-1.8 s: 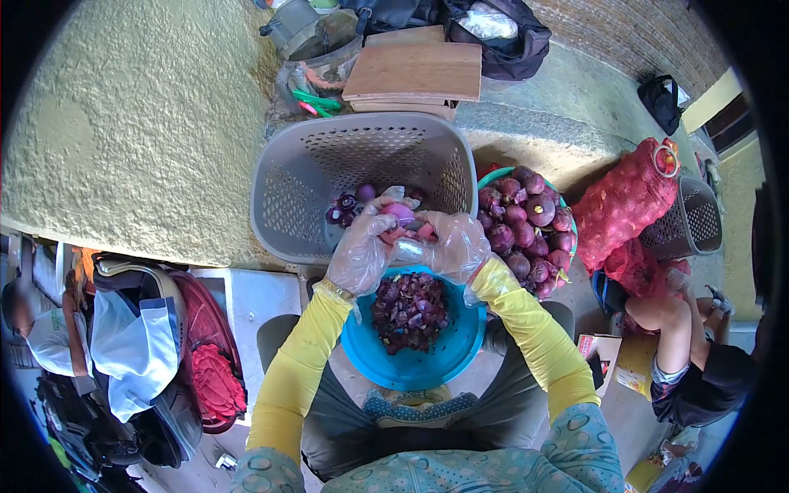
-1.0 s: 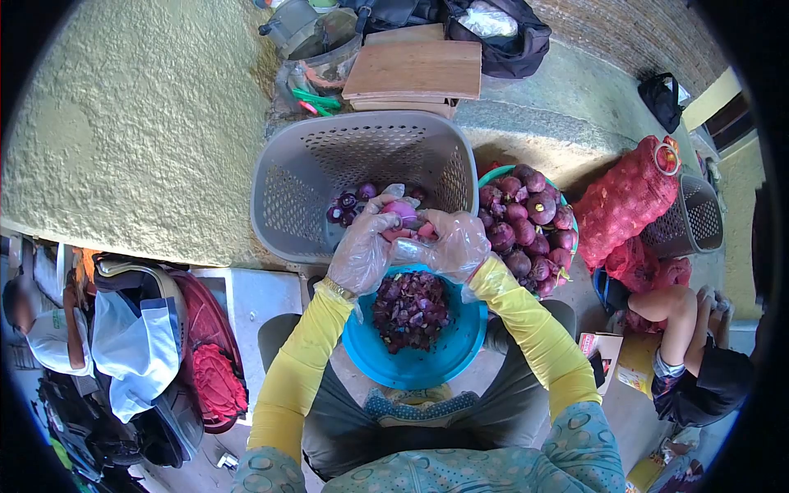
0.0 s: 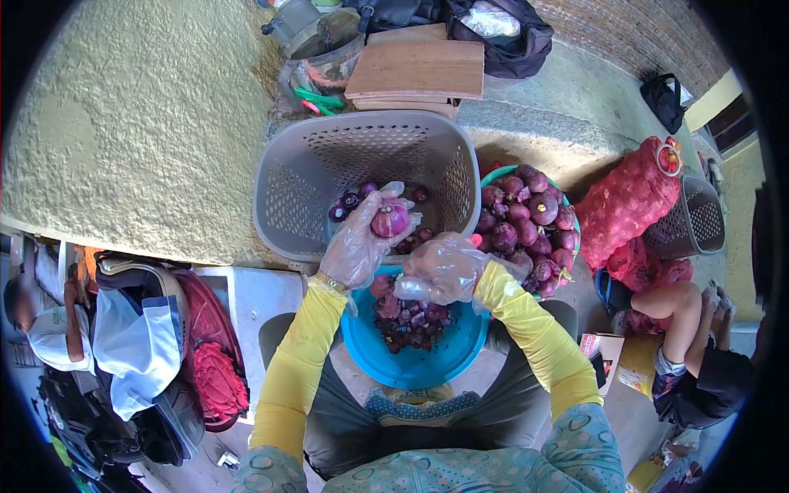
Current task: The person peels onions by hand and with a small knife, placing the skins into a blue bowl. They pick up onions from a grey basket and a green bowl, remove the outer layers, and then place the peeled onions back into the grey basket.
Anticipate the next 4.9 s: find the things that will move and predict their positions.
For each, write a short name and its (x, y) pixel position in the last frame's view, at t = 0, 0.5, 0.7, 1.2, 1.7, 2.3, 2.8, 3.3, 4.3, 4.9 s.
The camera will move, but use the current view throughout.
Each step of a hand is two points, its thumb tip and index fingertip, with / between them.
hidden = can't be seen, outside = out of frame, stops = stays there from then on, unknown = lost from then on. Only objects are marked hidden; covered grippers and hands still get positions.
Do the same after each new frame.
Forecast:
small knife with pink handle: (434, 259) (432, 228) (431, 229) (430, 232) (430, 225) (430, 227) (434, 238) (428, 259) (428, 231) (424, 258)
left hand: (372, 196)/(396, 191) (384, 200)/(410, 194) (385, 202)/(411, 196) (386, 203)/(410, 198) (381, 199)/(405, 193) (384, 204)/(406, 195) (385, 204)/(407, 195) (389, 212)/(407, 211) (379, 199)/(402, 200) (377, 200)/(398, 196)
right hand: (400, 306)/(418, 279) (408, 252)/(427, 228) (406, 252)/(430, 230) (410, 244)/(419, 232) (408, 241)/(423, 227) (412, 236)/(426, 228) (413, 245)/(422, 236) (409, 273)/(420, 257) (403, 250)/(426, 238) (403, 276)/(422, 262)

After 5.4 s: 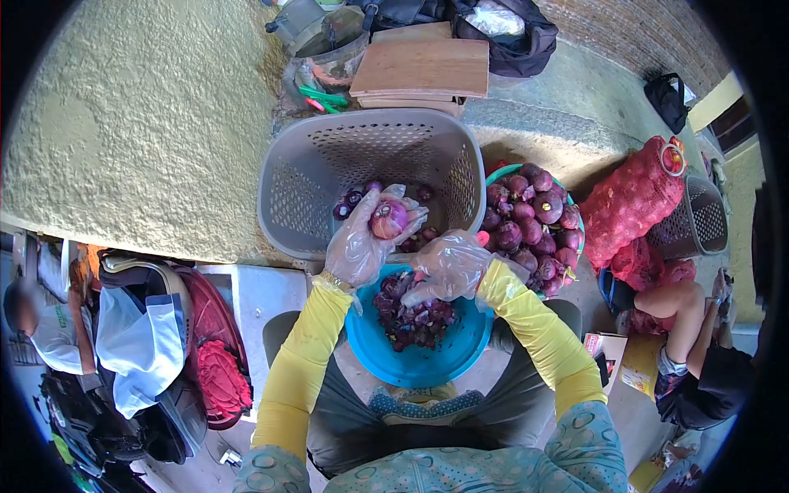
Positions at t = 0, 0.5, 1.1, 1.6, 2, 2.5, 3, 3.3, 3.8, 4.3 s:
red onion: (388, 219) (398, 223) (401, 224) (401, 224) (392, 218) (400, 219) (400, 233) (401, 233) (402, 229) (389, 215)
small knife with pink handle: (434, 265) (430, 231) (428, 235) (429, 243) (430, 276) (434, 232) (436, 230) (434, 230) (432, 241) (433, 221)
left hand: (376, 195)/(401, 195) (385, 201)/(407, 196) (389, 203)/(409, 198) (385, 202)/(409, 199) (375, 194)/(398, 191) (385, 198)/(408, 193) (398, 206)/(420, 210) (399, 206)/(420, 214) (394, 204)/(416, 211) (371, 191)/(401, 185)
right hand: (408, 303)/(423, 270) (409, 249)/(426, 233) (405, 247)/(421, 237) (407, 254)/(421, 243) (406, 313)/(426, 289) (408, 257)/(436, 239) (419, 248)/(435, 227) (415, 246)/(427, 230) (414, 246)/(431, 246) (414, 238)/(430, 224)

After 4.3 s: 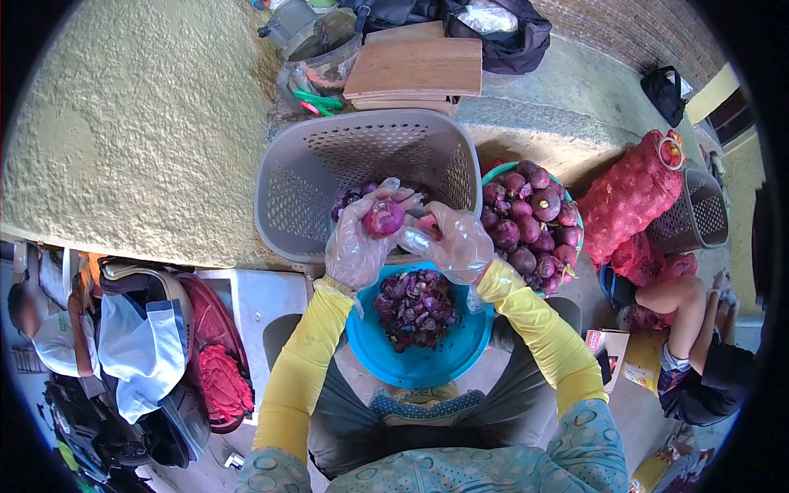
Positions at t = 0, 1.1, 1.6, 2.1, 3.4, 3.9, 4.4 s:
left hand: (365, 194)/(394, 187) (375, 196)/(398, 192) (381, 196)/(398, 186) (381, 197)/(398, 189) (375, 200)/(389, 193) (370, 195)/(401, 199) (349, 194)/(379, 202)
right hand: (409, 240)/(425, 225) (397, 251)/(429, 230) (395, 253)/(430, 228) (395, 251)/(430, 226) (393, 246)/(431, 231) (393, 248)/(428, 226) (391, 241)/(419, 227)

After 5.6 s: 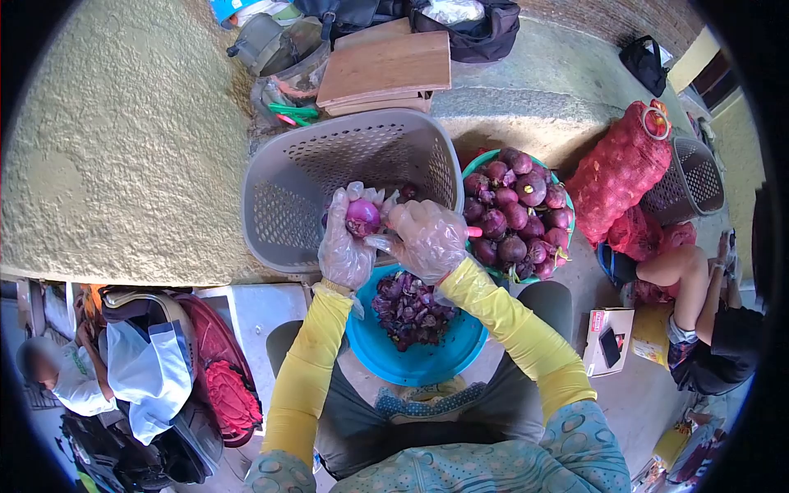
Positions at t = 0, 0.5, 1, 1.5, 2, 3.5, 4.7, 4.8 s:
red onion: (362, 218) (366, 222) (368, 226) (364, 229) (361, 206) (371, 202) (372, 209) (372, 209)
small knife with pink handle: (399, 223) (400, 226) (403, 227) (395, 231) (410, 208) (409, 215) hidden hidden
left hand: (337, 195)/(355, 195) (345, 194)/(365, 193) (341, 203)/(372, 198) (332, 205)/(377, 195) (331, 198)/(358, 181) (370, 218)/(361, 179) (384, 235)/(368, 190) (383, 234)/(366, 189)
right hand: (370, 239)/(397, 220) (372, 249)/(395, 219) (377, 257)/(402, 222) (366, 261)/(394, 226) (392, 218)/(409, 215) (408, 204)/(384, 195) (401, 215)/(376, 204) (399, 216)/(375, 205)

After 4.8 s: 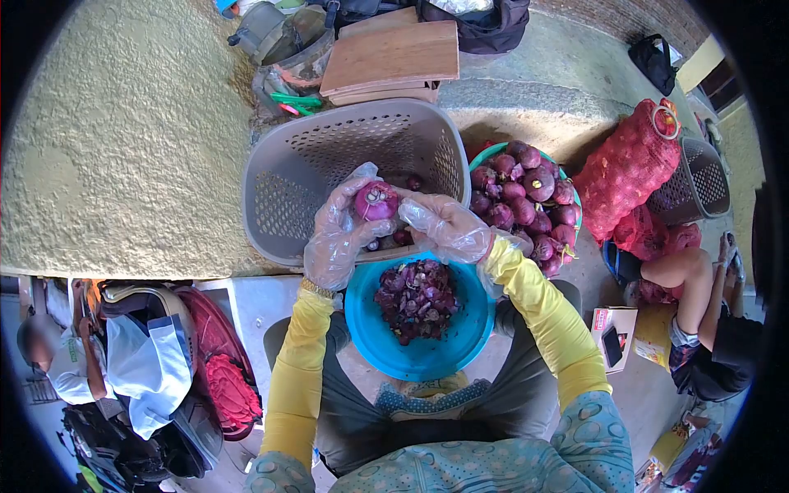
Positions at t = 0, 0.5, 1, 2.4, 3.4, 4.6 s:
small knife with pink handle: hidden hidden hidden hidden (446, 210) (418, 214)
left hand: (387, 228)/(370, 181) (383, 228)/(369, 177) (377, 224)/(369, 179) (347, 206)/(379, 185) (370, 227)/(366, 178) (371, 232)/(373, 184)
right hand: (405, 210)/(380, 198) (406, 210)/(379, 194) (407, 210)/(380, 183) (406, 215)/(386, 179) (425, 215)/(443, 221) (399, 230)/(415, 215)

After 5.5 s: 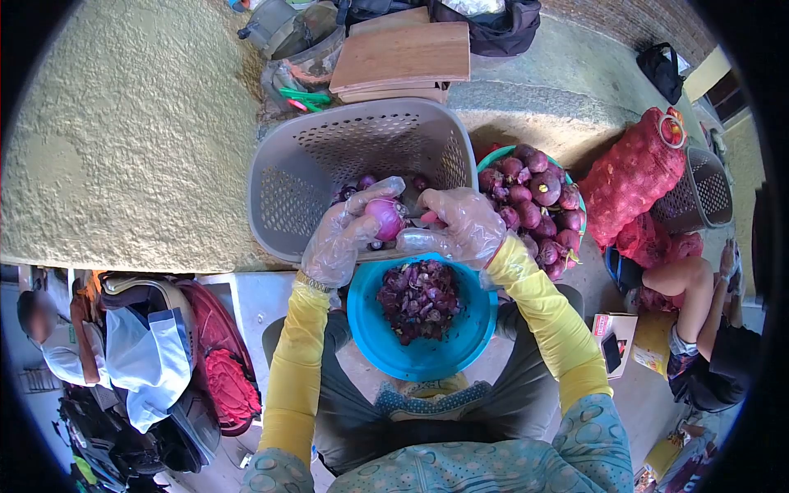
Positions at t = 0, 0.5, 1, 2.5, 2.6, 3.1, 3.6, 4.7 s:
red onion: (383, 219) (387, 228) (388, 233) (378, 213) (378, 212) (373, 205) (377, 211) (354, 196)
small knife with pink handle: (428, 218) (425, 226) (422, 230) (428, 246) (428, 246) (428, 257) (443, 214) (430, 215)
left hand: (376, 220)/(393, 189) (377, 213)/(403, 206) (381, 220)/(407, 212) (362, 196)/(391, 193) (359, 194)/(390, 193) (350, 187)/(384, 182) (373, 228)/(377, 179) (358, 204)/(356, 168)
right hand: (410, 241)/(430, 211) (406, 252)/(419, 218) (405, 257)/(413, 221) (407, 266)/(413, 247) (415, 269)/(412, 249) (406, 289)/(419, 257) (402, 223)/(412, 200) (409, 233)/(418, 224)

